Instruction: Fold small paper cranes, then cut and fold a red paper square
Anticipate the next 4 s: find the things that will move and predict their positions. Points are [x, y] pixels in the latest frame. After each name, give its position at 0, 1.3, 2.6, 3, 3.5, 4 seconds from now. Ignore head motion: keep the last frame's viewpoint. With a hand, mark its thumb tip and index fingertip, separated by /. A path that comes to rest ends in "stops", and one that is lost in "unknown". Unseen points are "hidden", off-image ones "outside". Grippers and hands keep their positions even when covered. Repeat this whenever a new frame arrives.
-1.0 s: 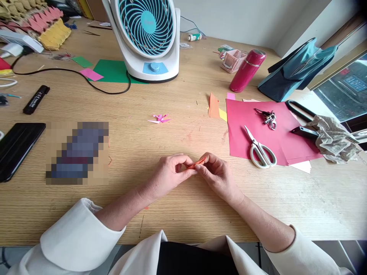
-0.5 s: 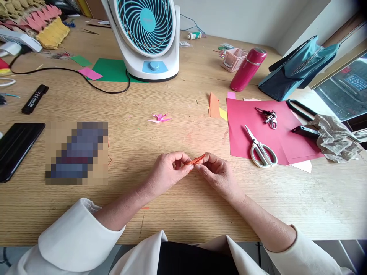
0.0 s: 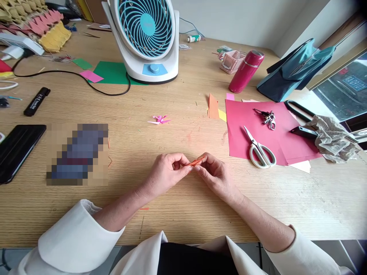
orange paper crane: [196, 163] [191, 171] stops
left hand: [194, 167]/[188, 172] [185, 169]/[188, 173] [182, 180]/[185, 179] stops
right hand: [195, 166]/[196, 168] [198, 171]/[194, 172] [195, 172]/[197, 174] [196, 172]/[196, 175] [194, 172]/[194, 177] [199, 185]/[195, 181]

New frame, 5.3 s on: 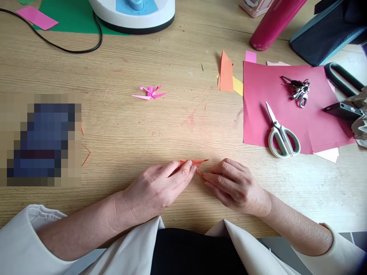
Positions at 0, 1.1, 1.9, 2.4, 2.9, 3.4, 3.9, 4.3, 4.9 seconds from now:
orange paper crane: [196, 164] [196, 164] [192, 171] [195, 173] stops
left hand: [180, 179]/[196, 169] [178, 181]/[197, 170] [180, 188]/[191, 183] [184, 189]/[194, 184] [188, 165]/[187, 169] [190, 167]/[189, 172] [188, 167]/[187, 174] [189, 170]/[191, 174] [182, 180]/[195, 178]
right hand: [211, 183]/[202, 178] [207, 184]/[203, 177] [205, 189]/[192, 178] [207, 190]/[194, 179] [209, 189]/[193, 180] stops

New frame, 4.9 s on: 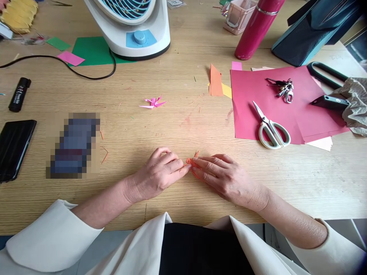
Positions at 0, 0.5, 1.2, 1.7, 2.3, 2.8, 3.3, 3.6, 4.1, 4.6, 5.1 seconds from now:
orange paper crane: [192, 163] [191, 163] [190, 164] [197, 170] [184, 147] [178, 142] stops
left hand: [181, 169]/[193, 169] [177, 172]/[190, 168] [176, 163]/[181, 160] [189, 166]/[186, 166] [184, 141]/[178, 139] [183, 140]/[179, 139] [184, 140]/[177, 143] [184, 143]/[179, 143] [182, 140]/[175, 145] [185, 146]/[179, 145] [186, 149]/[181, 146]
right hand: [206, 179]/[192, 170] [205, 178]/[192, 169] [204, 179]/[191, 169] [204, 171]/[202, 169] [176, 147]/[187, 149] [177, 140]/[182, 143] [175, 143]/[180, 147] [174, 146]/[180, 152] [170, 149]/[173, 146] [172, 149]/[180, 158] [172, 151]/[181, 161]

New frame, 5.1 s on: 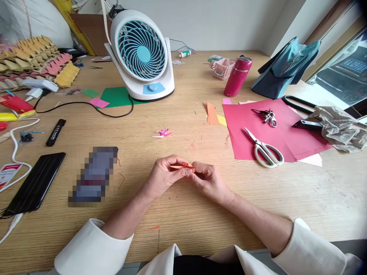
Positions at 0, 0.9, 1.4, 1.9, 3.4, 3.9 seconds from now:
orange paper crane: [187, 166] [185, 167] [186, 167] [188, 176] [187, 173] [188, 170]
right hand: [184, 174]/[191, 183] [183, 175]/[192, 183] [184, 177]/[191, 183] [194, 169]/[191, 167] [199, 173]/[196, 175] [200, 172]/[197, 175]

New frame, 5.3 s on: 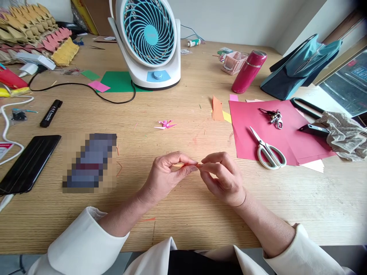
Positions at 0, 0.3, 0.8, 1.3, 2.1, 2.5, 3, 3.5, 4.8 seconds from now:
left hand: [198, 167]/[197, 167] [196, 167]/[196, 167] [195, 169]/[198, 170] [196, 169]/[197, 171] [196, 170]/[196, 172] [197, 170]/[195, 172] [197, 171]/[195, 172] [198, 168]/[195, 170] [191, 163]/[191, 168]
right hand: [204, 169]/[199, 169] [202, 170]/[198, 168] [197, 165]/[200, 172] [197, 168]/[199, 172] [196, 173]/[200, 172] [197, 170]/[198, 173] [196, 171]/[198, 176] [195, 170]/[197, 173] [200, 164]/[199, 165]

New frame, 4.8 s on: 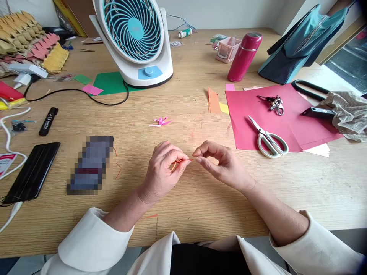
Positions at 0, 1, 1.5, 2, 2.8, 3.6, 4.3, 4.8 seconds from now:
orange paper crane: [181, 160] [179, 161] [181, 159] [189, 157] [192, 158] [192, 156] [193, 159] [193, 159]
left hand: [187, 159]/[187, 163] [188, 159]/[187, 164] [191, 157]/[190, 163] [189, 154]/[186, 154] [188, 154]/[187, 159] [188, 155]/[185, 161] [186, 156]/[187, 157] [189, 158]/[188, 151]
right hand: [196, 159]/[196, 160] [199, 158]/[196, 160] [184, 168]/[186, 168] [190, 158]/[194, 161] [188, 161]/[194, 163] [189, 159]/[193, 162] [190, 159]/[196, 165] [191, 160]/[198, 167]

